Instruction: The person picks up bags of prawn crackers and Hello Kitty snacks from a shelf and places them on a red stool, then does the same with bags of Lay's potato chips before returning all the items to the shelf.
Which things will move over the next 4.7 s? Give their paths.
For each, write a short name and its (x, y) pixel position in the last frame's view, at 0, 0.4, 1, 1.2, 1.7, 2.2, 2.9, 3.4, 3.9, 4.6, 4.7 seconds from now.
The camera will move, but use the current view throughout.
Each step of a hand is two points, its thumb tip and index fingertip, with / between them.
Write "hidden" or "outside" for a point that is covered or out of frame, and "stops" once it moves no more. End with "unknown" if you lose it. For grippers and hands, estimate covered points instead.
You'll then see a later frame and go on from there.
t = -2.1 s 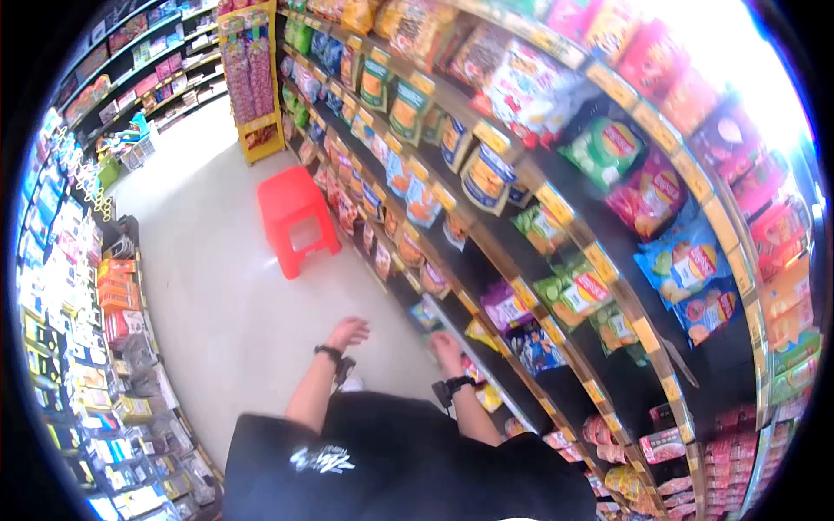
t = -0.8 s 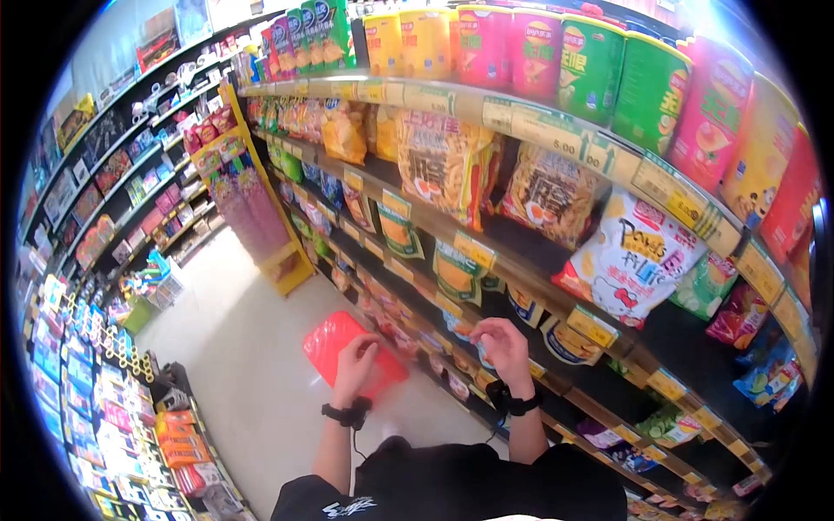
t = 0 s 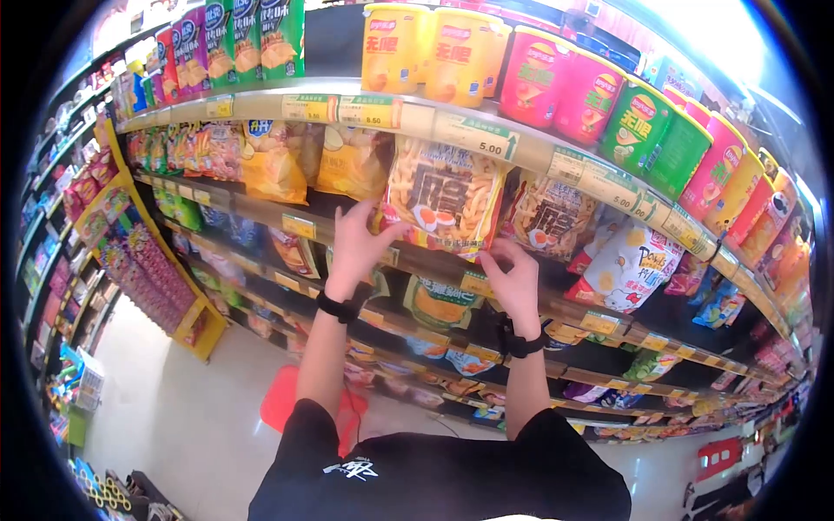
yellow Oishi prawn cracker bag: (443, 195) (446, 269) (410, 384) (374, 405) (344, 423) (315, 415) (285, 398) stops
yellow Oishi prawn cracker bag: hidden (452, 185) (452, 185) (452, 185) (452, 185) (452, 185) (452, 185) (452, 185) (451, 189) (297, 363) (286, 380)
left hand: (403, 225)/(382, 201) (386, 321)/(382, 292) (346, 400)/(351, 391) (318, 424)/(324, 421) (279, 419)/(285, 419) (258, 422)/(259, 422) (328, 365)/(330, 364) (400, 204)/(392, 191) (398, 208)/(390, 200) (249, 390)/(253, 383) (243, 406)/(246, 402)
right hand: (483, 253)/(489, 243) (464, 312)/(482, 278) (460, 359)/(459, 357) (427, 382)/(427, 381) (369, 403)/(371, 406) (318, 390)/(321, 391) (421, 328)/(418, 325) (496, 281)/(501, 258) (480, 236)/(479, 244) (349, 352)/(352, 337) (329, 358)/(330, 354)

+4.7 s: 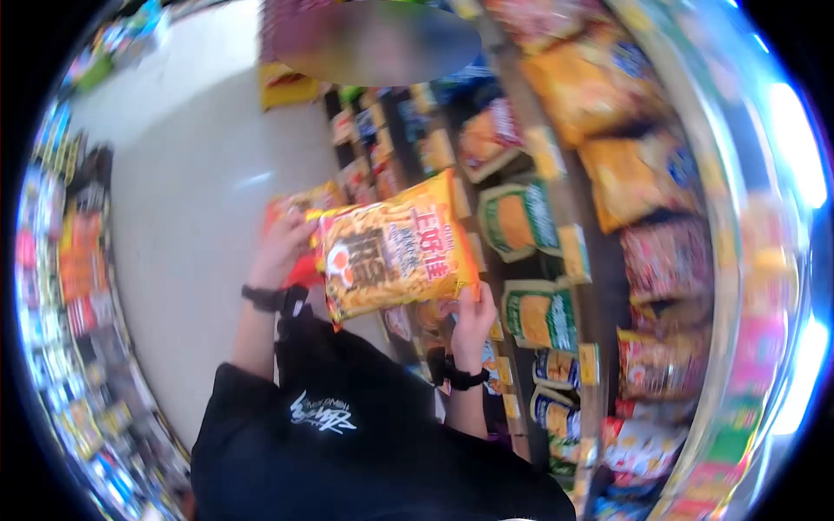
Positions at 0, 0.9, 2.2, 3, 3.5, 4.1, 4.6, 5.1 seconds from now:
yellow Oishi prawn cracker bag: (394, 251) (315, 216) (314, 212) (314, 212) (314, 212) (314, 212) (312, 260) (411, 363)
yellow Oishi prawn cracker bag: (666, 259) hidden (660, 302) (649, 289) (660, 288) stops
left hand: (311, 219)/(315, 215) (277, 198)/(280, 202) (626, 269)/(615, 261) (634, 263)/(622, 255) (540, 213)/(552, 197) (274, 206)/(267, 201) (276, 235)/(281, 233) (352, 332)/(356, 328)
right hand: (463, 285)/(462, 279) (356, 235)/(355, 237) (714, 341)/(712, 333) (603, 405)/(618, 395) (509, 341)/(511, 334) (360, 225)/(362, 226) (357, 290)/(355, 292) (463, 391)/(457, 389)

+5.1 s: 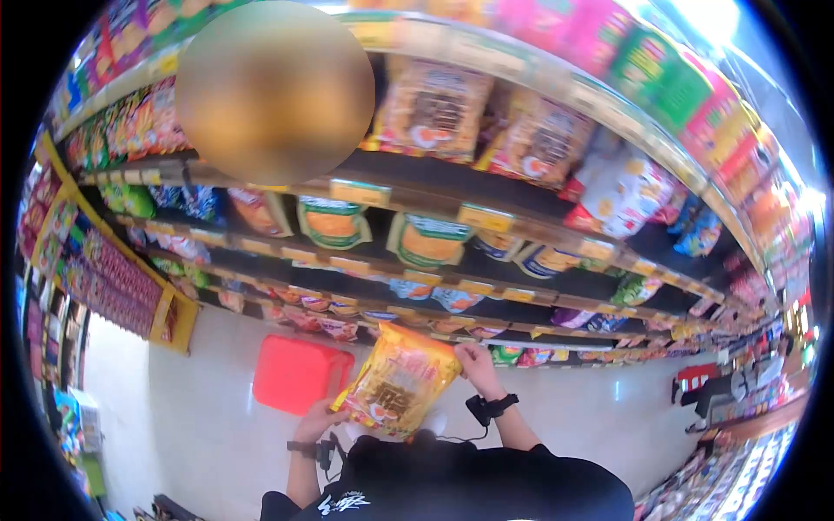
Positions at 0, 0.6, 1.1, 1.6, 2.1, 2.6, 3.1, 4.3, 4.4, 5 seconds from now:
yellow Oishi prawn cracker bag: (397, 382) (539, 273) (537, 145) (553, 156) (550, 155) (576, 166) stops
left hand: (348, 412)/(350, 405) (426, 321)/(430, 319) (453, 163)/(449, 156) (481, 182)/(459, 180) (500, 179)/(459, 147) (505, 172)/(467, 154) (493, 173)/(454, 158) (479, 174)/(439, 162) (487, 173)/(450, 161) (497, 173)/(466, 159)
right hand: (456, 348)/(452, 351) (572, 285)/(589, 235) (550, 197)/(577, 153) (563, 202)/(587, 177) (618, 326)/(626, 311) (662, 308)/(670, 301) (688, 267)/(690, 264) stops

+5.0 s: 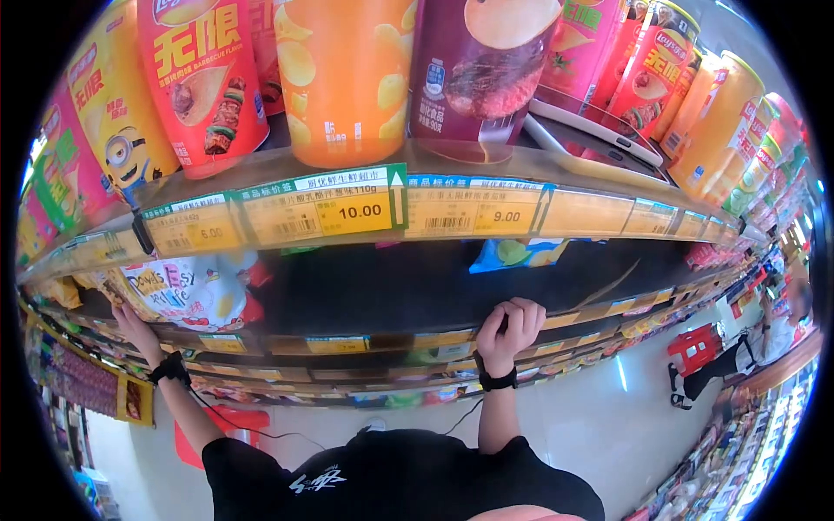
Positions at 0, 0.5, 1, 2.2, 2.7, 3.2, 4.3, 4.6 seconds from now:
white Hello Kitty snack bag: (189, 292) (189, 292) (189, 292) (189, 292) (189, 292) (183, 272) (296, 398) (288, 493)
left hand: (121, 302)/(116, 294) (122, 304)/(115, 296) (123, 306)/(116, 297) (124, 303)/(120, 294) (137, 353)/(127, 339) (170, 325)/(153, 312) (261, 457)/(249, 385) outside/(247, 474)
right hand: (503, 306)/(503, 306) (502, 305)/(503, 304) (497, 306)/(498, 307) (503, 308)/(504, 306) (495, 304)/(497, 304) (257, 348)/(253, 309) (303, 469)/(343, 409) (303, 518)/(320, 484)

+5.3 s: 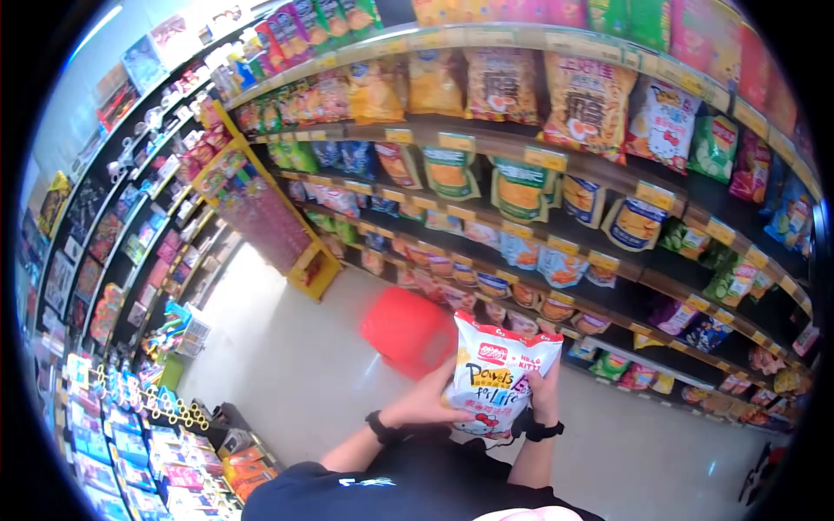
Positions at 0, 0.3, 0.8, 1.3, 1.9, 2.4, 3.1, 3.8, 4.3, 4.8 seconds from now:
white Hello Kitty snack bag: (499, 375) (426, 363) (326, 379) (328, 358) (379, 339) (386, 325) (386, 312) stops
left hand: (473, 415)/(471, 356) (402, 406)/(394, 347) (308, 414)/(306, 373) (301, 393)/(304, 381) (341, 349)/(345, 347) (354, 328)/(356, 331) (356, 327)/(361, 326) (372, 345)/(378, 344) (492, 360)/(501, 363) (555, 278)/(564, 276)
right hand: (528, 369)/(542, 327) (440, 365)/(462, 323) (315, 374)/(332, 349) (316, 348)/(329, 331) (390, 327)/(398, 327) (395, 311)/(404, 312) (394, 318)/(399, 321) (475, 355)/(477, 351) (572, 512)/(574, 506) (664, 378)/(664, 373)

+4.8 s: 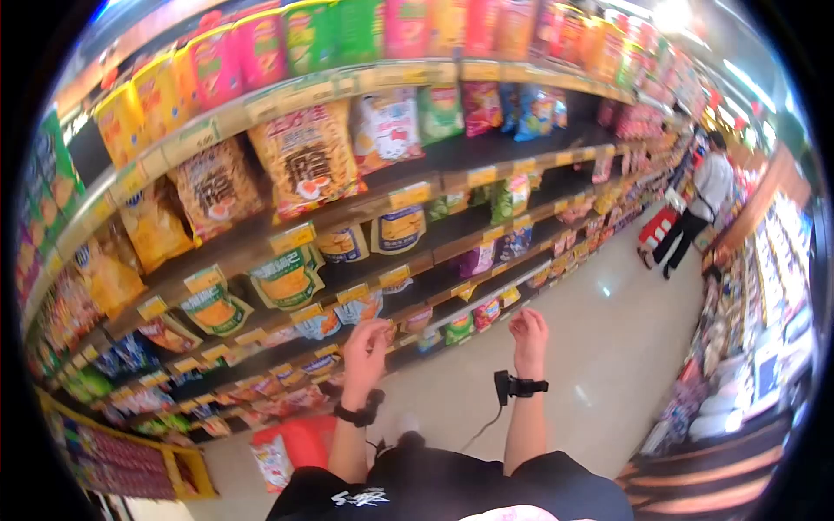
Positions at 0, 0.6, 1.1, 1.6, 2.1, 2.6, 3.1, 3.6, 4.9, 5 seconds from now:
white Hello Kitty snack bag: (386, 128) (386, 128) (400, 128) (408, 134) (405, 141) (410, 136) (431, 126) (438, 143) (464, 376) (453, 402)
left hand: (381, 333)/(385, 325) (394, 173)/(372, 147) (384, 149)/(358, 136) (392, 151)/(363, 139) (382, 166)/(353, 152) (390, 153)/(365, 137) (430, 153)/(405, 139) (435, 195)/(412, 187) (481, 415)/(439, 415) (472, 436)/(431, 433)
right hand: (527, 311)/(523, 307) (424, 152)/(430, 135) (431, 152)/(430, 132) (437, 144)/(435, 130) (434, 153)/(432, 132) (434, 150)/(435, 129) (445, 138)/(439, 126) (469, 164)/(462, 151) (464, 343)/(434, 328) (447, 365)/(420, 354)

